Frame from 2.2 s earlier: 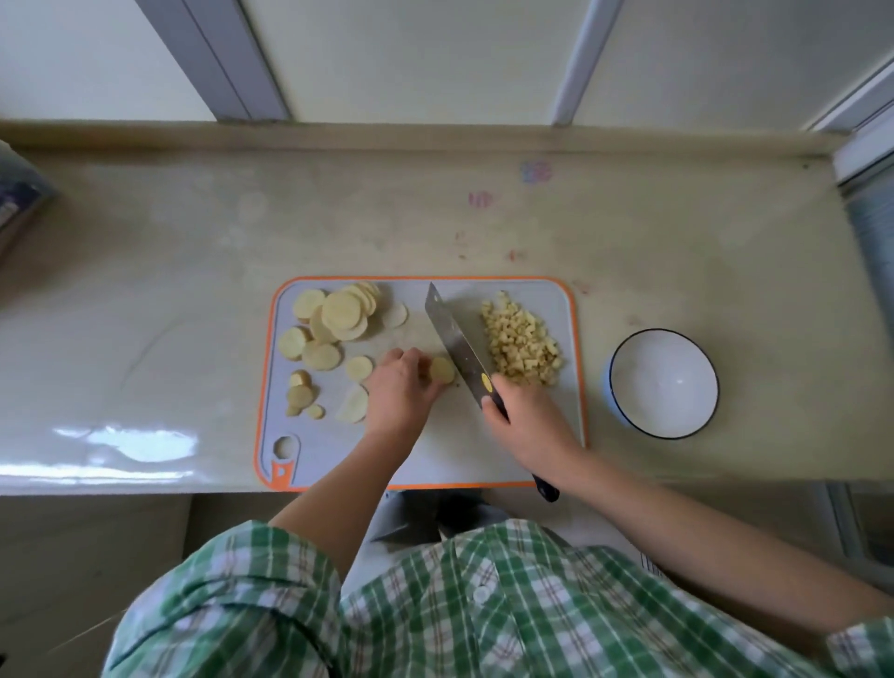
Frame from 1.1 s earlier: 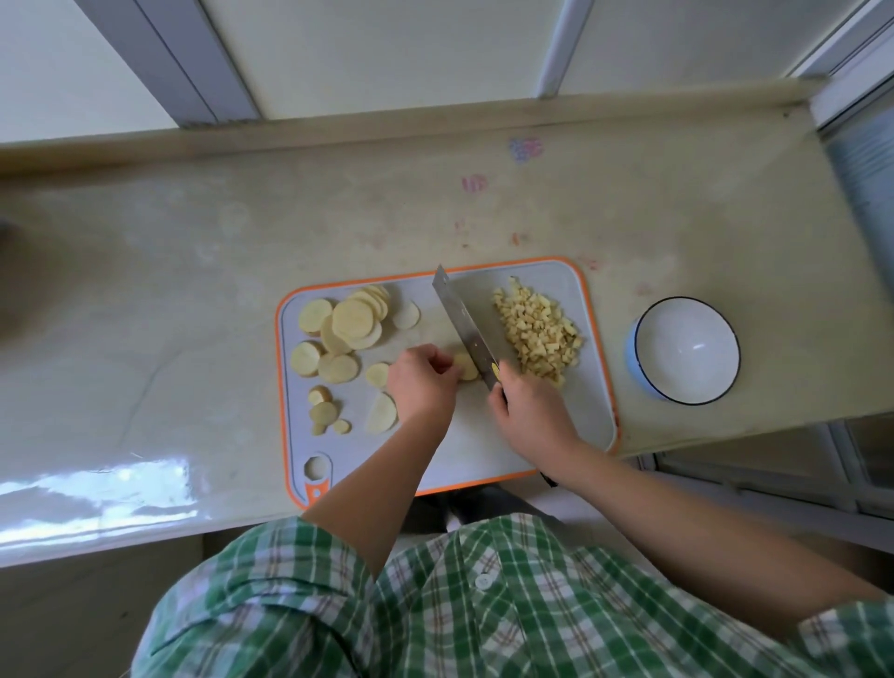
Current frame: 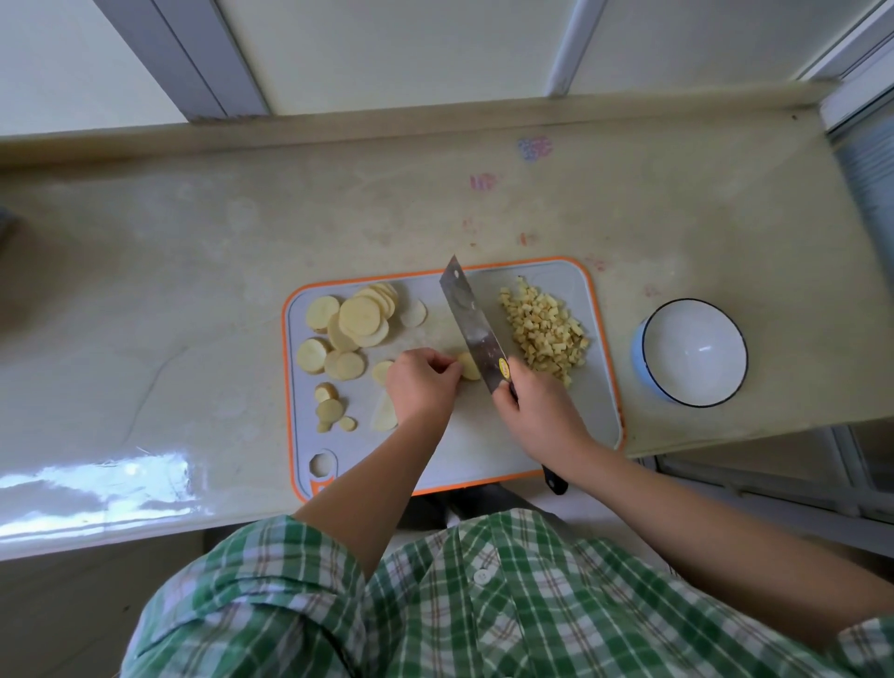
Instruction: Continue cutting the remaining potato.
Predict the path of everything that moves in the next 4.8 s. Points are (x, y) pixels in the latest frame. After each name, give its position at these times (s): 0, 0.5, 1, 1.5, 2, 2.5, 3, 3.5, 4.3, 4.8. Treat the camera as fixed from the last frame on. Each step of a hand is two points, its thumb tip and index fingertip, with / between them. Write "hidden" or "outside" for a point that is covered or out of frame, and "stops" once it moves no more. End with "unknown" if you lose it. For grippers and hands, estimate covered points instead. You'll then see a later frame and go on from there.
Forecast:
cleaver with black handle: (482, 338) (472, 342) (476, 341) (466, 341) (506, 320) (436, 354) (477, 333) (539, 293) (530, 307) (518, 320)
small stack of potato slices: (467, 365) (464, 366) (465, 367) (463, 369) (472, 362) (468, 355) (487, 354) (499, 330) (487, 337) (479, 344)
left hand: (457, 362)/(458, 366) (456, 366)/(458, 369) (453, 366)/(458, 367) (453, 366)/(460, 369) (458, 333)/(457, 352) (415, 350)/(435, 368) (426, 310)/(453, 338) (491, 335)/(486, 317) (486, 340)/(476, 323) (478, 362)/(478, 328)
right hand: (503, 380)/(511, 393) (494, 388)/(503, 399) (498, 384)/(506, 391) (486, 385)/(491, 388) (524, 357)/(532, 348) (466, 406)/(453, 346) (511, 379)/(492, 323) (550, 347)/(553, 326) (550, 355)/(546, 343) (535, 362)/(532, 352)

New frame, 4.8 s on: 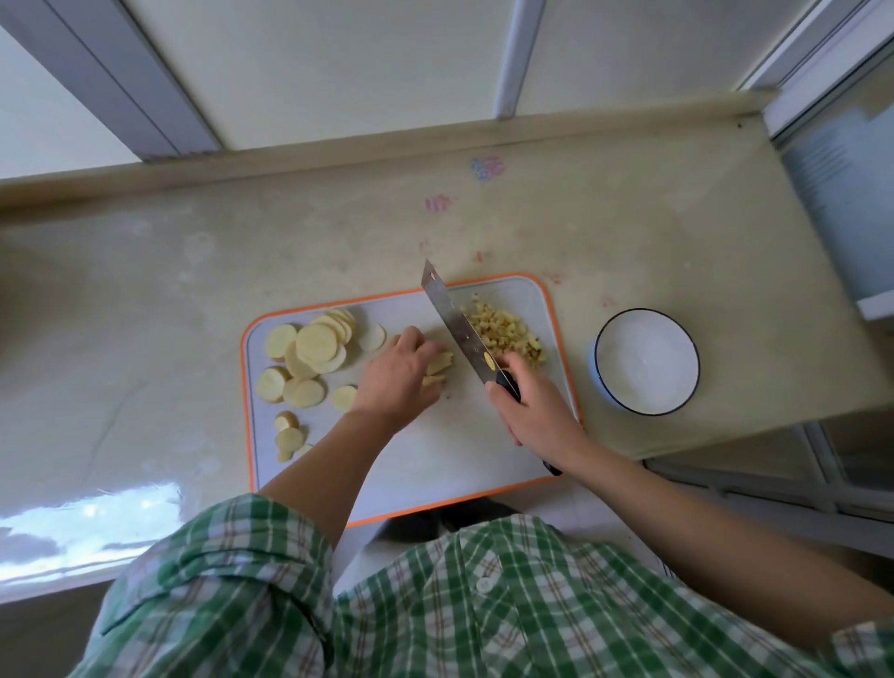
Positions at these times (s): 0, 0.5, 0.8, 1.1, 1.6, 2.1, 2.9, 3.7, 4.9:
cleaver with black handle: (469, 340) (466, 343) (457, 340) (451, 343) (451, 337) (441, 345) (444, 342) (430, 344) (431, 342)
left hand: (438, 382)/(438, 347) (433, 383)/(423, 346) (435, 379)/(431, 346) (435, 381)/(430, 363) (436, 381)/(427, 354) (434, 378)/(429, 359) (435, 378)/(430, 352) (430, 381)/(422, 369) (423, 382)/(419, 380)
right hand: (488, 380)/(485, 370) (486, 386)/(498, 389) (481, 384)/(485, 378) (472, 387)/(473, 373) (472, 383)/(475, 367) (461, 390)/(465, 376) (470, 388)/(472, 376) (456, 393)/(457, 376) (454, 387)/(458, 369)

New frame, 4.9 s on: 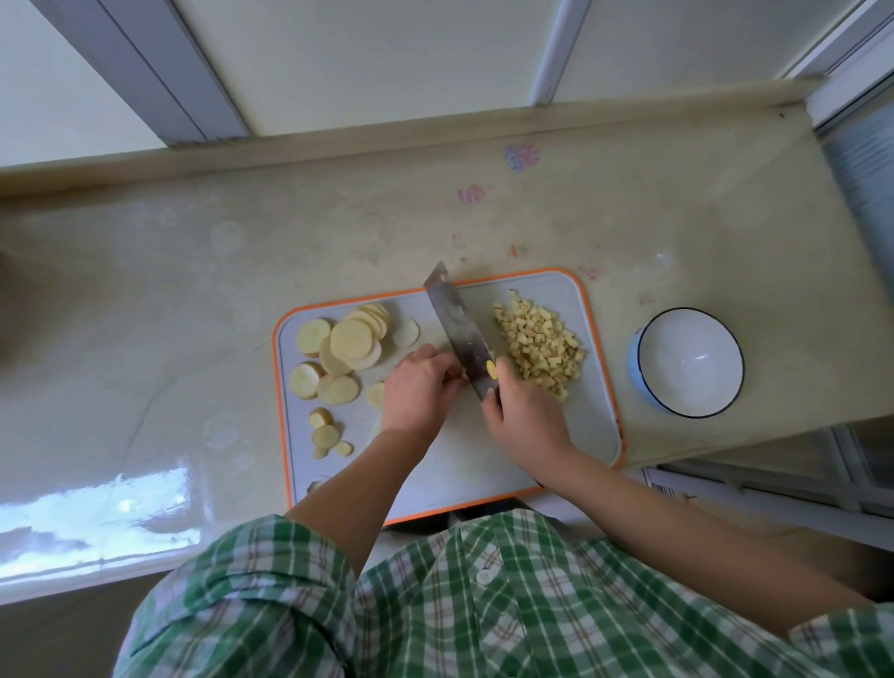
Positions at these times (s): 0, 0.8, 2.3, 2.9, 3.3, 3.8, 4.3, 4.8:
cleaver with black handle: (468, 340) (519, 332) (477, 360) (458, 318) (468, 310) (460, 311) (490, 314) (507, 359)
stack of large potato slices: (352, 340) (352, 340) (352, 340) (352, 340) (374, 327) (378, 330) (439, 347) (452, 384)
left hand: (458, 379)/(453, 378) (464, 361)/(458, 368) (458, 346)/(463, 355) (411, 304)/(416, 319) (368, 327)/(363, 304) (361, 350)/(360, 333) (442, 369)/(427, 355) (468, 394)/(430, 367)
right hand: (492, 386)/(495, 368) (535, 383)/(540, 365) (526, 358)/(507, 336) (488, 361)/(489, 363) (499, 353)/(514, 357) (494, 354)/(506, 358) (520, 359)/(530, 365) (541, 406)/(554, 411)

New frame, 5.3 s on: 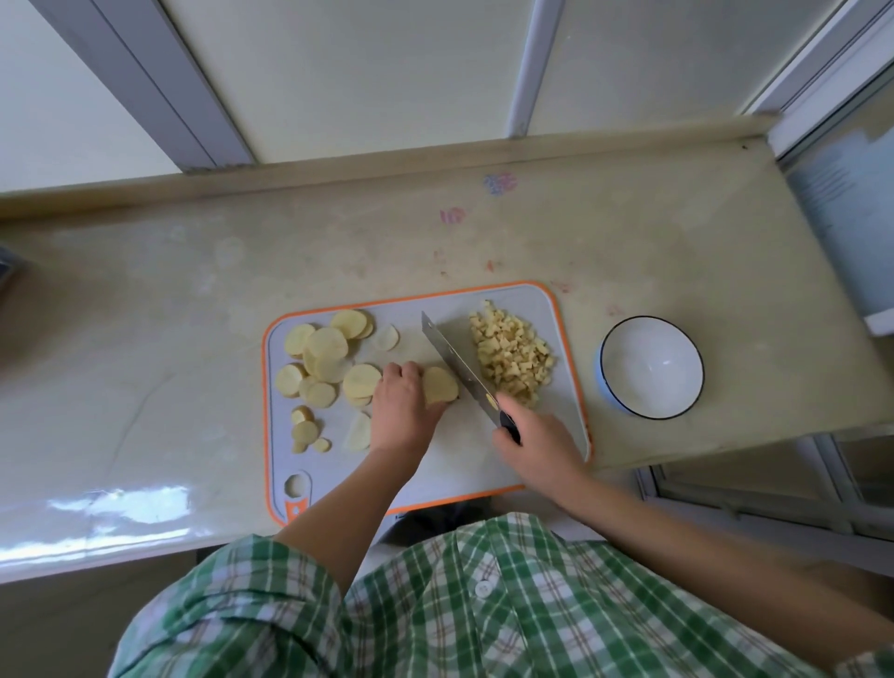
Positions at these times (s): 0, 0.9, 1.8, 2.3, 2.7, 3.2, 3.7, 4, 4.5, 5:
cleaver with black handle: (468, 375) (468, 378) (464, 369) (457, 382) (459, 367) (451, 383) (452, 375) (447, 385) (445, 382) (439, 382)
stack of large potato slices: (439, 384) (453, 394) (455, 395) (454, 398) (451, 396) (451, 400) (450, 398) (449, 401) (455, 390) (456, 390)
left hand: (444, 400)/(417, 374) (443, 391)/(437, 390) (442, 393)/(438, 394) (444, 394)/(438, 394) (441, 392)/(434, 395) (436, 396)/(436, 403) (430, 399)/(432, 404) (431, 402)/(437, 402) (431, 399)/(437, 403) (431, 409)/(439, 414)
right hand: (499, 426)/(496, 422) (497, 400)/(505, 407) (492, 396)/(501, 407) (486, 411)/(492, 417) (485, 394)/(494, 403) (480, 411)/(486, 416) (480, 401)/(488, 409) (479, 410)/(485, 415) (474, 410)/(482, 414) (470, 407)/(479, 410)

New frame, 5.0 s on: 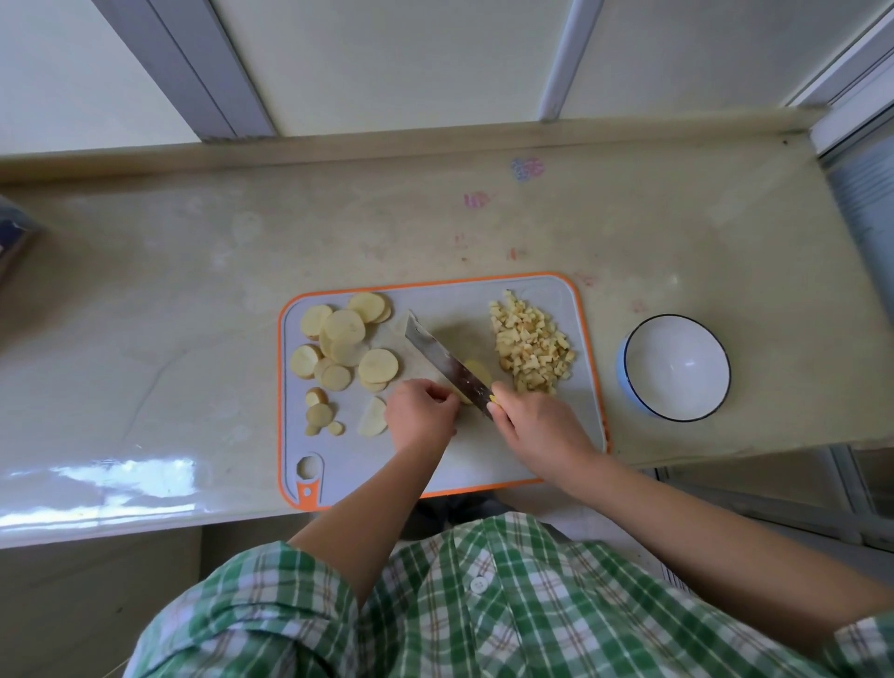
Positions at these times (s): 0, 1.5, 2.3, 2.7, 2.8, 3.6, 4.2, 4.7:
cleaver with black handle: (458, 372) (505, 351) (478, 367) (482, 358) (481, 358) (473, 360) (467, 367) (473, 368)
stack of large potato slices: (474, 380) (467, 382) (461, 384) stops
left hand: (447, 398)/(455, 404) (469, 400)/(458, 367) (464, 399)/(448, 380) (466, 397)/(449, 371) (465, 398)/(446, 371) (463, 399)/(451, 375) (457, 400)/(448, 383) (460, 396)/(444, 376)
right hand: (489, 399)/(497, 402) (528, 379)/(548, 397) (500, 399)/(505, 406) (504, 392)/(509, 400) (505, 391)/(509, 396) (492, 393)/(500, 401) (489, 401)/(498, 410) (494, 399)/(501, 404)

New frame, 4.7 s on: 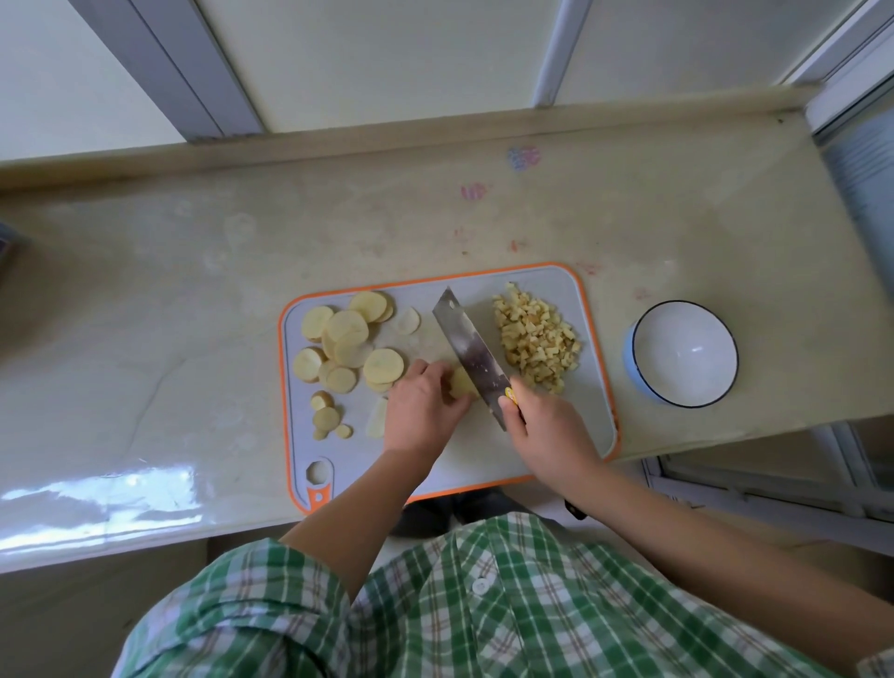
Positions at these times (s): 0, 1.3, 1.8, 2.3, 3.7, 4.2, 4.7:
cleaver with black handle: (481, 363) (471, 375) (478, 363) (467, 375) (483, 374) (482, 335) (504, 336)
stack of large potato slices: (461, 382) (461, 385) (459, 384) (460, 390) (506, 356) hidden hidden
bunch of overlapping potato slices: (346, 334) (346, 334) (346, 334) (346, 334) (348, 331) (347, 335) (434, 349)
left hand: (468, 393)/(451, 373) (451, 391)/(450, 384) (452, 392)/(446, 383) (449, 388)/(450, 387) (366, 363)/(351, 343) (345, 345)/(333, 323) (429, 345)/(422, 346)
right hand: (504, 395)/(510, 399) (495, 408)/(502, 418) (497, 394)/(505, 405) (490, 408)/(496, 415) (507, 397)/(524, 413) (501, 362)/(523, 382) (520, 358)/(535, 379)

